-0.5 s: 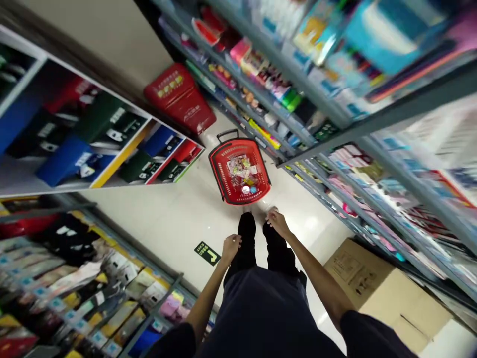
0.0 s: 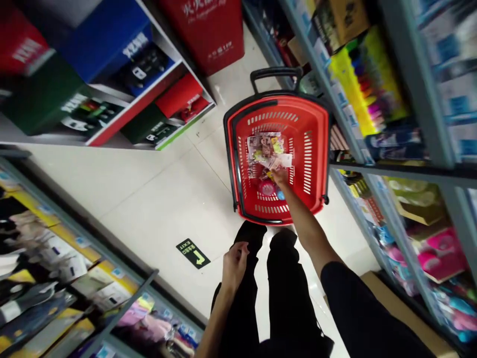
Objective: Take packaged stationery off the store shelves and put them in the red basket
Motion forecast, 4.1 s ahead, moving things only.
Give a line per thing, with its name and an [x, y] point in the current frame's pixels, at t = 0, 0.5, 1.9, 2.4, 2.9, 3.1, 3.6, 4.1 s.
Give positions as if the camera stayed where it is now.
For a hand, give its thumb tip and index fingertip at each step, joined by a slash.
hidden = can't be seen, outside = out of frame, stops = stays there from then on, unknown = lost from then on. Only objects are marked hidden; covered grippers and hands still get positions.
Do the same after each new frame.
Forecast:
left hand: [247, 246]/[249, 245] [236, 241]/[240, 241] unknown

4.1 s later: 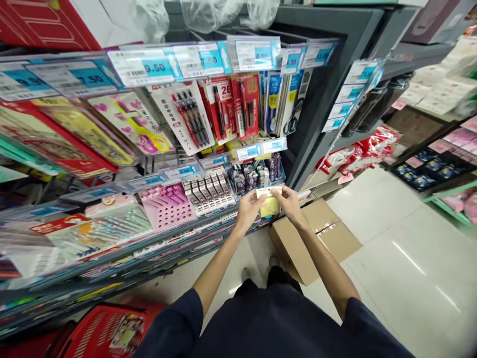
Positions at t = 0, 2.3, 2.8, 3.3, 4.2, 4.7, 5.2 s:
yellow sticky notes pack: [269, 202] [261, 145] [262, 157] [263, 155] [261, 154] [260, 154] hidden
right hand: [272, 190]/[271, 192] [270, 144]/[268, 142] [271, 142]/[267, 143] [281, 146]/[275, 143] [293, 144]/[282, 148] [269, 262]/[273, 269] outside/[149, 356]

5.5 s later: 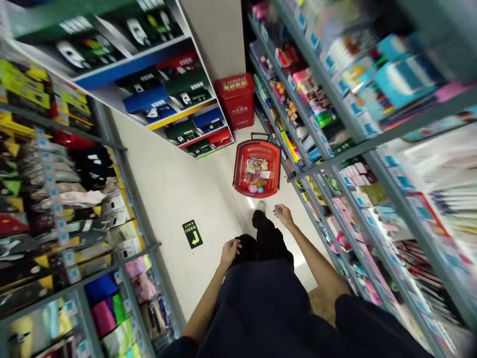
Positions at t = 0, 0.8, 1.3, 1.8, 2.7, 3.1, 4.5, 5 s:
red stationery pack with yellow header: hidden [252, 176] [242, 145] [257, 198] outside outside hidden hidden
left hand: [239, 240]/[241, 243] [234, 181]/[237, 185] [234, 142]/[234, 143] [260, 176]/[265, 176] unknown
right hand: [275, 208]/[273, 208] [255, 177]/[255, 176] [250, 159]/[248, 151] [274, 211]/[283, 209] unknown

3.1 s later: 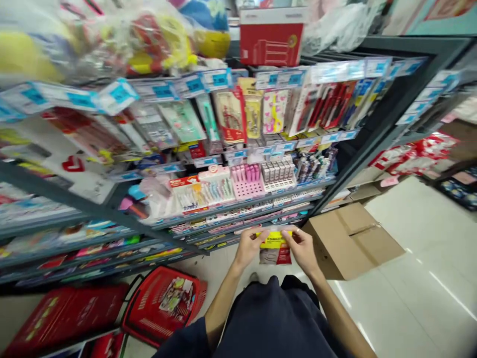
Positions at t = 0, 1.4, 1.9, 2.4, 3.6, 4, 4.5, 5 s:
red stationery pack with yellow header: [274, 246] [300, 153] [299, 148] [296, 151] [298, 156] [298, 155] [299, 155] [311, 176]
left hand: [271, 233]/[272, 233] [296, 146]/[293, 148] [294, 146]/[291, 150] [291, 148]/[290, 152] [291, 145]/[289, 151] [292, 144]/[290, 150] [294, 146]/[291, 151] [312, 166]/[304, 168]
right hand: [283, 234]/[280, 234] [302, 145]/[299, 146] [301, 144]/[301, 144] unknown

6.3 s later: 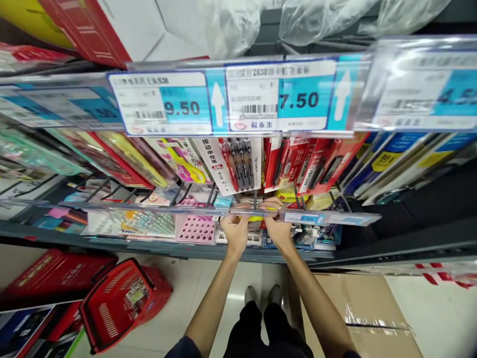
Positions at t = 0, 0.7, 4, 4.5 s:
red stationery pack with yellow header: [256, 217] [254, 202] hidden hidden
left hand: [252, 209]/[249, 211] [249, 205]/[241, 195] outside [92, 344]/[104, 341]
right hand: [262, 208]/[259, 210] [263, 195]/[264, 195] [103, 340]/[104, 339] [141, 292]/[143, 290]

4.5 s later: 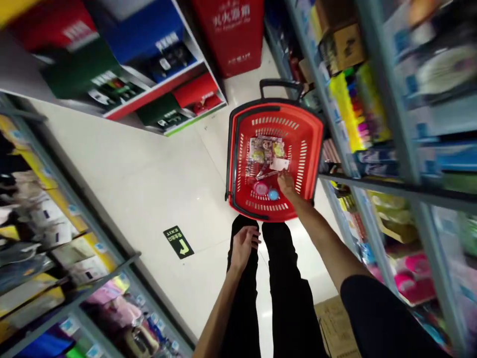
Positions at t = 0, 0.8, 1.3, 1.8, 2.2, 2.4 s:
blue correction tape pack: [279, 165] [286, 205] hidden hidden hidden hidden
left hand: [253, 228]/[258, 229] [250, 228]/[260, 214] unknown
right hand: [282, 178]/[280, 172] [302, 238]/[292, 218] unknown

